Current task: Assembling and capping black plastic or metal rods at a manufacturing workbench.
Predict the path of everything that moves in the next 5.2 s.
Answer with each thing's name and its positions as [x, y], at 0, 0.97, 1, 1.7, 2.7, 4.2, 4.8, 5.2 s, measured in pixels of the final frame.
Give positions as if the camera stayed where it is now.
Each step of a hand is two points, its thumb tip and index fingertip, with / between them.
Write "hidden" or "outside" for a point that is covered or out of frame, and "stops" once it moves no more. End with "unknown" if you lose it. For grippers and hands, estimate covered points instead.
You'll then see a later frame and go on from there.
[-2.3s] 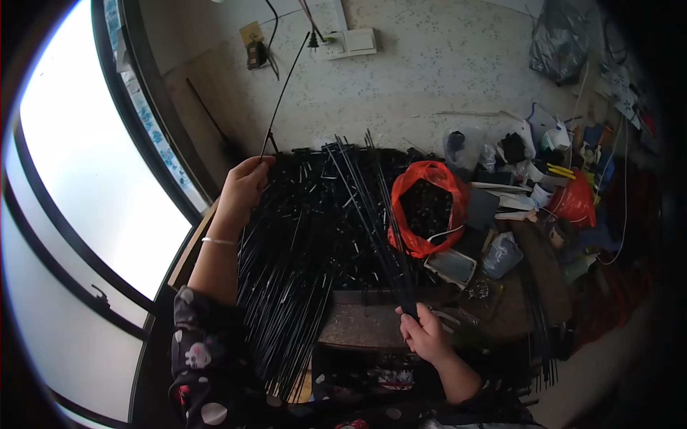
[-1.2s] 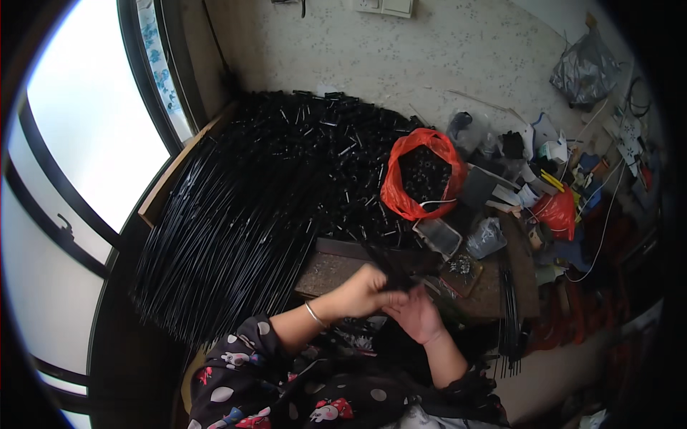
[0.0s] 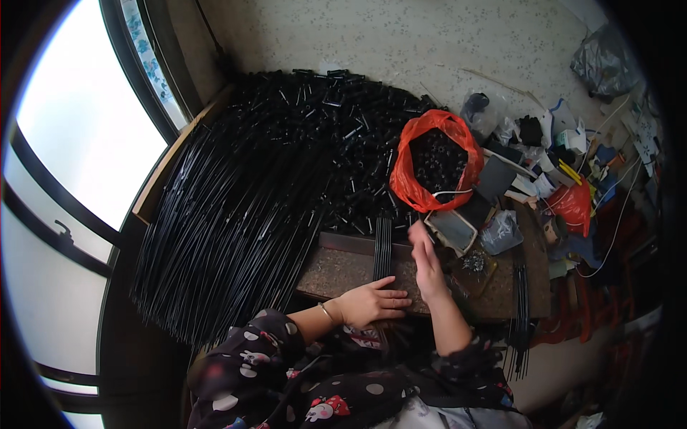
bundle of black umbrella ribs: [381, 295] [389, 277] [389, 276] [390, 260] [387, 276] [371, 302] stops
thin metal tie wire: hidden hidden hidden [424, 287] [419, 315] hidden [358, 381] [361, 378]
left hand: [384, 325]/[402, 314] [410, 336]/[424, 323] [410, 338]/[424, 325] [414, 299]/[421, 287] [420, 329]/[425, 311] [368, 332]/[380, 291] stops
right hand: [419, 248]/[407, 232] [445, 228]/[440, 224] [450, 231]/[448, 228] [441, 299]/[436, 286] [426, 321]/[422, 302] [390, 268]/[387, 263] [405, 247]/[400, 243] [404, 245]/[399, 242]

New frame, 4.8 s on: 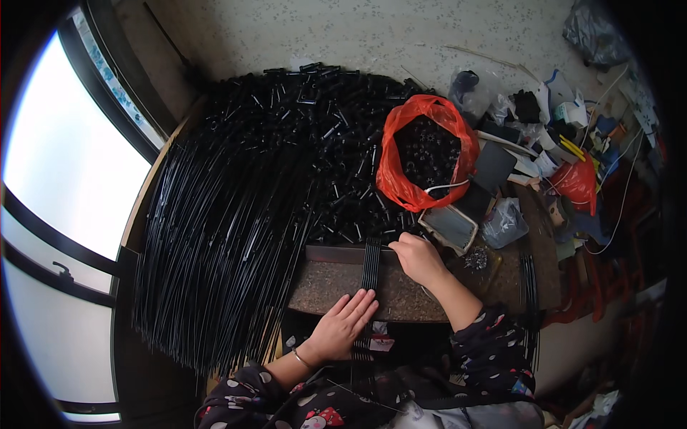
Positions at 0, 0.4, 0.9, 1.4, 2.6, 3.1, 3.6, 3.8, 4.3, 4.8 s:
thin metal tie wire: [360, 395] [362, 391] [364, 390] [362, 391] hidden hidden [366, 383] stops
left hand: [372, 348]/[375, 301] [370, 347]/[376, 301] [368, 346]/[374, 301] [362, 338]/[376, 300] unknown
right hand: [399, 250]/[393, 245] [396, 247]/[391, 245] [424, 231]/[419, 228] [398, 250]/[393, 247] [395, 247]/[390, 246] [402, 242]/[404, 241] [411, 249]/[405, 246] [406, 251]/[401, 249] [400, 239]/[396, 237] [446, 224]/[449, 221]

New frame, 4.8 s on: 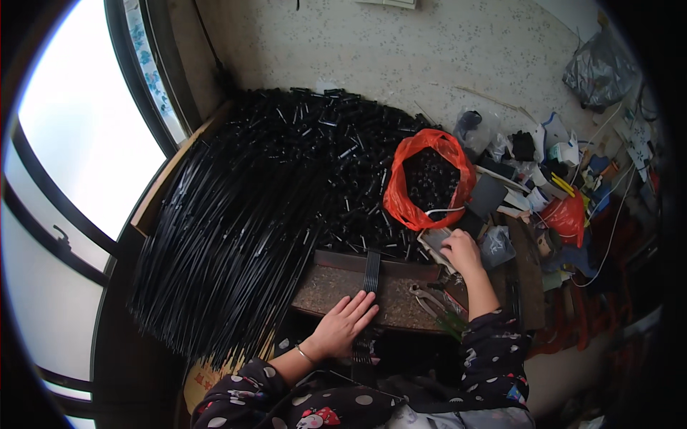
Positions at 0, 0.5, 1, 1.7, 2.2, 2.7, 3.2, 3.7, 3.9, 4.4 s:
bundle of black umbrella ribs: [367, 316] [365, 326] [364, 327] [365, 326] [365, 323] [380, 359] [364, 320] [477, 303] [393, 332] [393, 342]
thin metal tie wire: [356, 383] [359, 404] [359, 409] hidden hidden hidden hidden hidden hidden hidden
left hand: [362, 343]/[376, 305] [358, 351]/[374, 317] [356, 352]/[375, 317] [354, 353]/[374, 317] [370, 363]/[374, 316] [373, 352]/[391, 326] [325, 277]/[339, 290] [415, 376]/[424, 343] [421, 307]/[423, 287] [383, 185]/[372, 168]
right hand: [440, 245]/[443, 242] [400, 263]/[395, 260] [393, 261]/[386, 260] [398, 259]/[401, 256] [388, 302]/[378, 269] [487, 421]/[467, 423] [371, 331]/[338, 338] [473, 300]/[457, 290] [385, 324]/[375, 318] [402, 315]/[393, 314]

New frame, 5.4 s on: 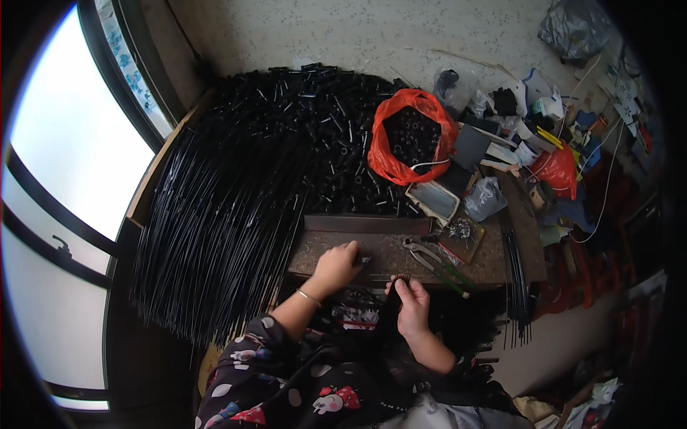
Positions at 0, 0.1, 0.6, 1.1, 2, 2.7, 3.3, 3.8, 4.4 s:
bundle of black umbrella ribs: [391, 316] [386, 320] [383, 323] [376, 323] [375, 321] [373, 321] [370, 321] [367, 322] [373, 322]
short black plastic notched hub: [363, 260] [344, 258] [349, 275] [367, 287] [367, 284] [366, 284] [365, 284] [362, 291] [370, 286]
black plastic runner sleeve: hidden hidden [328, 271] [336, 281] [333, 280] [336, 288] [339, 284] [335, 283] [356, 256]
thin metal tie wire: [384, 278] [380, 282] [372, 284] [374, 288] [374, 287] [374, 286] [364, 288] [362, 294] hidden
left hand: [359, 252]/[354, 241] [353, 253]/[351, 248] [350, 276]/[351, 267] [358, 293]/[360, 281] [359, 290]/[360, 280] [367, 294]/[364, 282] [361, 293]/[362, 286] [357, 299]/[356, 292] [373, 250]/[383, 238]
right hand: [399, 281]/[393, 278] [394, 284]/[389, 281] [387, 286]/[384, 285] [379, 291]/[383, 283] [376, 291]/[379, 284] [377, 289]/[379, 286] [374, 293]/[362, 293] [371, 302]/[360, 303] [375, 293]/[373, 295]

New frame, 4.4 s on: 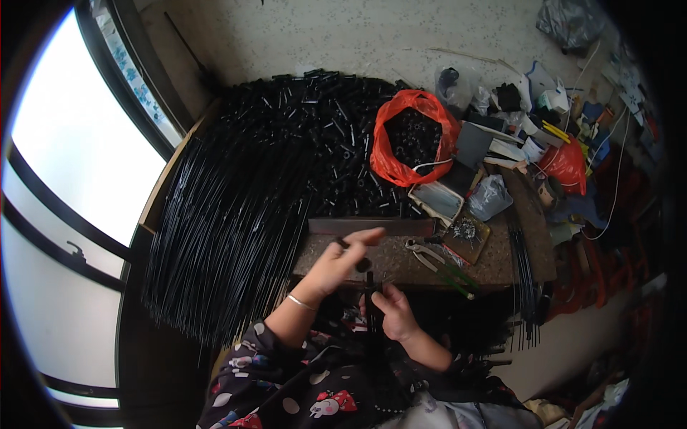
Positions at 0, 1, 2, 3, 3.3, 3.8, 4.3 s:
bundle of black umbrella ribs: [374, 322] [373, 321] [373, 327] [375, 351] [393, 288] [359, 313] [367, 287]
black plastic runner sleeve: [353, 255] [367, 259] [362, 270] [383, 324] [416, 260] [367, 308] [366, 269]
left hand: [369, 249]/[381, 237] [369, 275]/[373, 258] [363, 283]/[367, 270] [369, 324]/[369, 318] [371, 317]/[377, 248] [366, 325]/[372, 306] [380, 296]/[380, 279]
right hand: [375, 292]/[374, 294] [374, 294]/[373, 297] [372, 298]/[371, 301] [388, 335]/[372, 324] [401, 288]/[404, 277] [370, 322]/[378, 308] [374, 290]/[384, 284]

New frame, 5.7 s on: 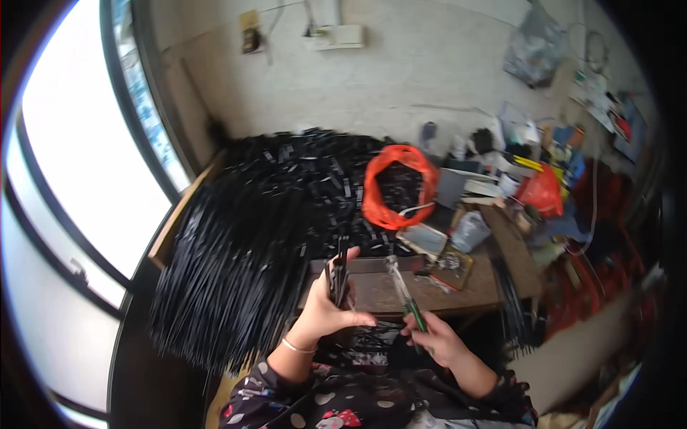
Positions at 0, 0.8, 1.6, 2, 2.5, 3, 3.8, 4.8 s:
bundle of black umbrella ribs: [338, 290] [335, 294] [328, 287] [319, 286] [312, 287] [297, 284] [294, 302] [308, 296]
green-handled pincers: [408, 300] [383, 336] [384, 335] [382, 331] [381, 325] [388, 304] [380, 337] [385, 345]
black plastic runner sleeve: [340, 273] [339, 278] [328, 272] [323, 271] [309, 266] [296, 277] [294, 292] [314, 283]
left hand: [377, 324]/[353, 253] [371, 326]/[349, 268] [357, 330]/[346, 268] [358, 315]/[342, 276] [362, 304]/[344, 273] [330, 299]/[314, 281] [310, 314]/[310, 292] [344, 333]/[327, 285]
right hand: [412, 338]/[412, 330] [391, 363]/[385, 348] [386, 369]/[379, 362] [384, 356]/[370, 334] [371, 346]/[374, 338] [398, 341]/[396, 317] [410, 348]/[397, 348] [394, 358]/[384, 352]

